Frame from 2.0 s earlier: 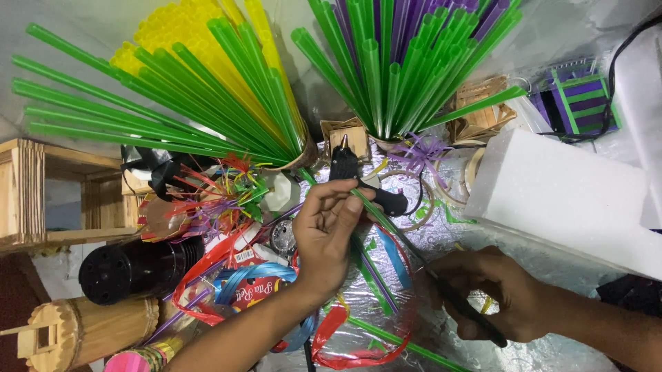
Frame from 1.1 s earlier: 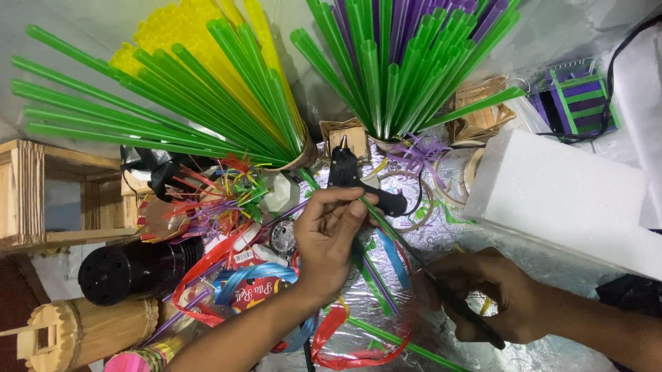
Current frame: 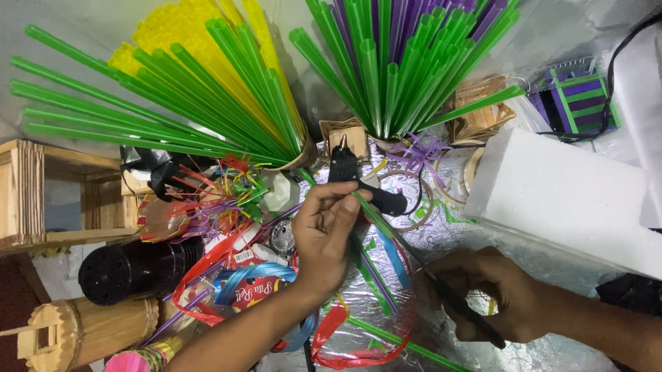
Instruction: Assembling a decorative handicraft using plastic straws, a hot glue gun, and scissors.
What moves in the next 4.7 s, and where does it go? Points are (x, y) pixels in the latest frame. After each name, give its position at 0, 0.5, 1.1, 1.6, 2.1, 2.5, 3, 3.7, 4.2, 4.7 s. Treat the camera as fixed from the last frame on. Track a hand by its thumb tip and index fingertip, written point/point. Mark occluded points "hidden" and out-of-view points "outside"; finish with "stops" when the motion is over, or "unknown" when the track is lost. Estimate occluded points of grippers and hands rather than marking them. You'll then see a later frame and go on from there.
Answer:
black-handled scissors: (441, 284) (440, 284) (439, 284) (440, 284) (437, 280) (434, 277) (432, 274) (431, 272) (434, 277) (437, 281)
short green straw piece: (375, 213) (377, 215) (382, 219) (386, 222) (393, 227) (401, 233) (401, 233) (400, 233) (400, 234) (387, 222)
left hand: (354, 201)/(355, 189) (356, 204)/(358, 192) (362, 207)/(365, 195) (365, 210)/(367, 197) (376, 213)/(373, 191) (386, 221)/(384, 212) (386, 221)/(386, 212) (382, 218)/(390, 208) (382, 222)/(390, 213) (368, 209)/(379, 200)

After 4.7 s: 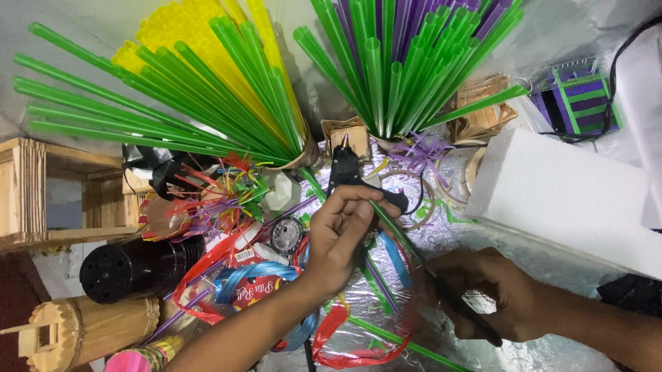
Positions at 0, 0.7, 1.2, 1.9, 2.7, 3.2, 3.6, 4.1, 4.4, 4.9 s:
short green straw piece: (389, 222) (374, 211) (389, 223) (404, 235) (404, 235) (403, 235) (405, 237) (378, 215) (393, 227) (385, 218)
left hand: (370, 209)/(381, 200) (353, 199)/(365, 186) (370, 210)/(379, 199) (389, 223)/(394, 215) (386, 220)/(393, 215) (386, 221)/(394, 216) (392, 229)/(399, 206) (366, 207)/(370, 191) (380, 216)/(381, 199) (371, 209)/(375, 196)

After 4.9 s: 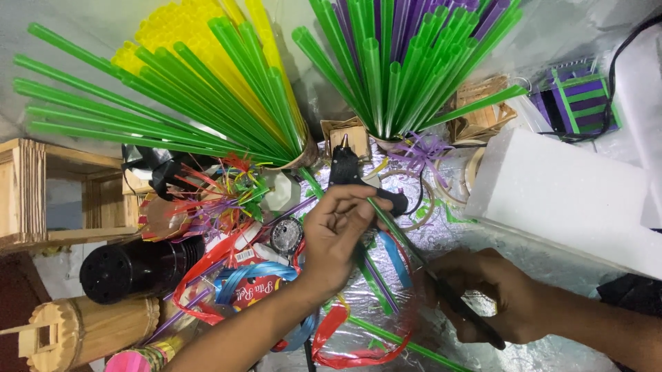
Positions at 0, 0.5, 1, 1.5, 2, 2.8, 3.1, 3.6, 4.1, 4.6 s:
black-handled scissors: (441, 283) (441, 283) (441, 283) (438, 279) (439, 281) (435, 274) (434, 272) (433, 272) (435, 276) (438, 281)
short green straw piece: (385, 218) (383, 216) (389, 222) (407, 236) (401, 230) (408, 237) (408, 237) (405, 235) (404, 234) (386, 220)
left hand: (371, 208)/(375, 196) (365, 207)/(369, 195) (372, 211)/(376, 199) (393, 225)/(390, 219) (385, 219)/(387, 205) (391, 224)/(386, 215) (389, 223)/(387, 216) (387, 222)/(389, 215) (386, 223)/(396, 212) (371, 210)/(382, 201)
right hand: (458, 336)/(423, 270) (459, 335)/(423, 276) (460, 334)/(422, 274) (450, 331)/(422, 271) (453, 329)/(419, 274) (448, 325)/(420, 266) (447, 325)/(420, 266) (445, 325)/(421, 266) (449, 330)/(420, 270) (450, 330)/(424, 269)

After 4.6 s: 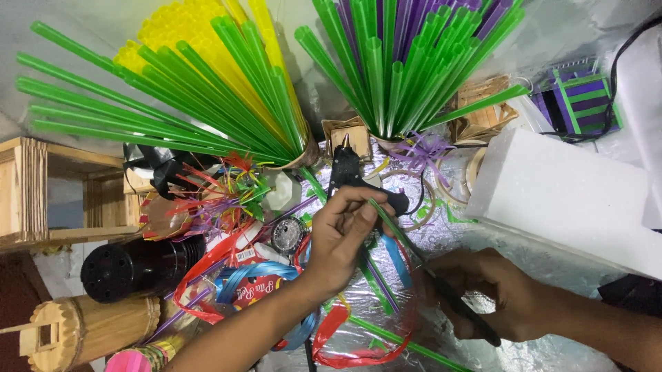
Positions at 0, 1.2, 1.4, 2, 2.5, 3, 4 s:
black-handled scissors: (439, 281) (444, 272) (444, 272) (464, 318) (486, 335) (508, 307) (469, 284)
short green straw piece: (387, 220) (375, 184) (376, 185) (377, 206) (371, 219) (379, 223) (387, 228)
left hand: (372, 210)/(383, 201) (354, 202)/(356, 193) (364, 209)/(357, 206) (351, 208)/(356, 199) (344, 214)/(361, 204) (344, 213)/(370, 206) (361, 211)/(378, 210)
right hand: (451, 330)/(425, 269) (468, 337)/(433, 266) (468, 337)/(435, 265) (471, 360)/(425, 286) outside/(450, 318) outside/(484, 317) (496, 332)/(453, 299)

